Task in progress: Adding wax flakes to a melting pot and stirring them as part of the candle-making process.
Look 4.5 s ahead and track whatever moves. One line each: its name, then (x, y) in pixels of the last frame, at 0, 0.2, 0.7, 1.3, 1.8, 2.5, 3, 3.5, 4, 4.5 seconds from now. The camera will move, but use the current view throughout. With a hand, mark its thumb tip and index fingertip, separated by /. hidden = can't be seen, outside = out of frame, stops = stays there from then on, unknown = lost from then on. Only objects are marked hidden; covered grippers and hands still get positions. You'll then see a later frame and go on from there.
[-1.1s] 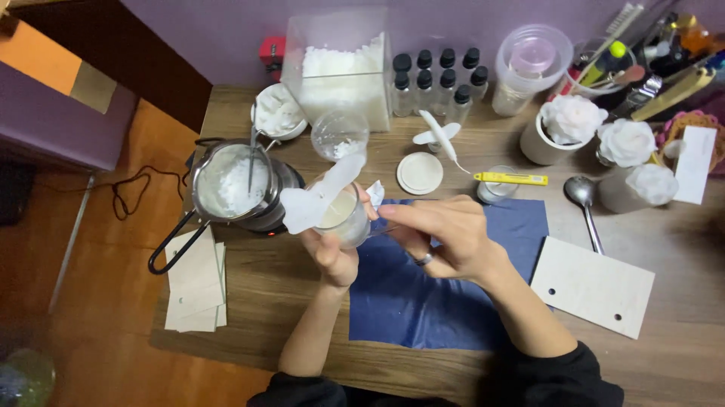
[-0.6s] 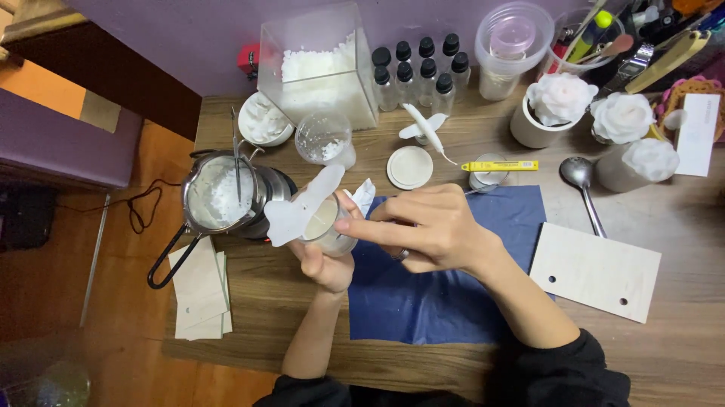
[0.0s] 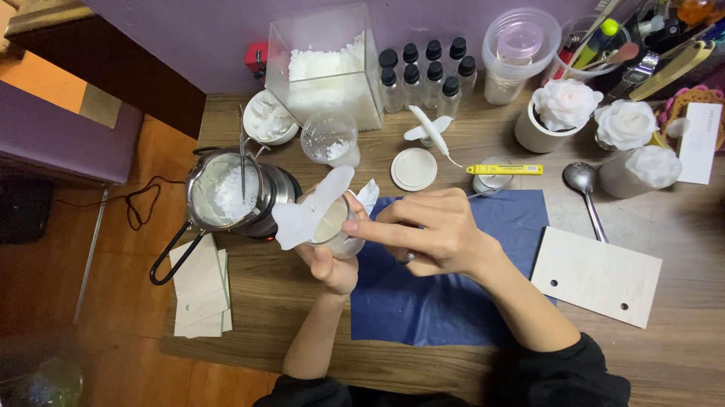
right hand: (385, 229)/(350, 228) (384, 228)/(350, 229) (378, 235)/(346, 232) (376, 239)/(344, 236) (379, 251)/(346, 241) (380, 248)/(347, 242) (379, 242)/(346, 239) (383, 246)/(346, 238) (379, 250)/(347, 237) (381, 244)/(343, 233)

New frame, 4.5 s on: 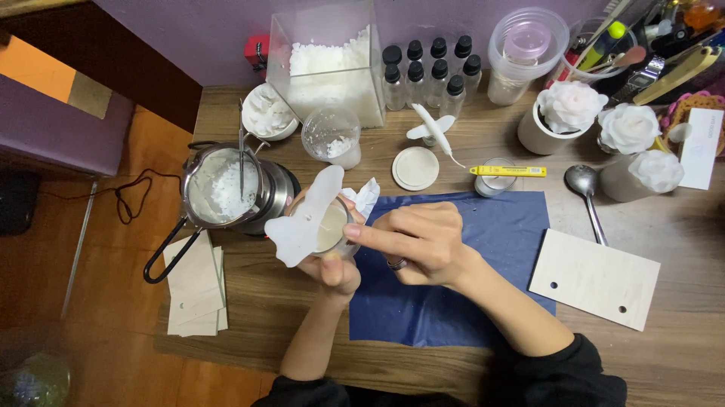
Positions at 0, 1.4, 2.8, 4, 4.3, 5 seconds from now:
glass candle jar with white wick holder: (326, 227) (323, 223) (326, 229) (492, 256) (544, 263) (566, 262)
thin metal stirring tool: hidden hidden hidden (666, 302) (685, 305) (662, 289)
left hand: (333, 248)/(314, 185) (331, 247)/(316, 187) (339, 248)/(327, 189) (502, 286)/(487, 230) (550, 289)/(548, 238) (572, 288)/(575, 243)
right hand: (389, 243)/(351, 232) (386, 233)/(351, 227) (393, 233)/(358, 236) (587, 296)/(562, 284) (620, 297)/(610, 295) (611, 278)/(598, 276)

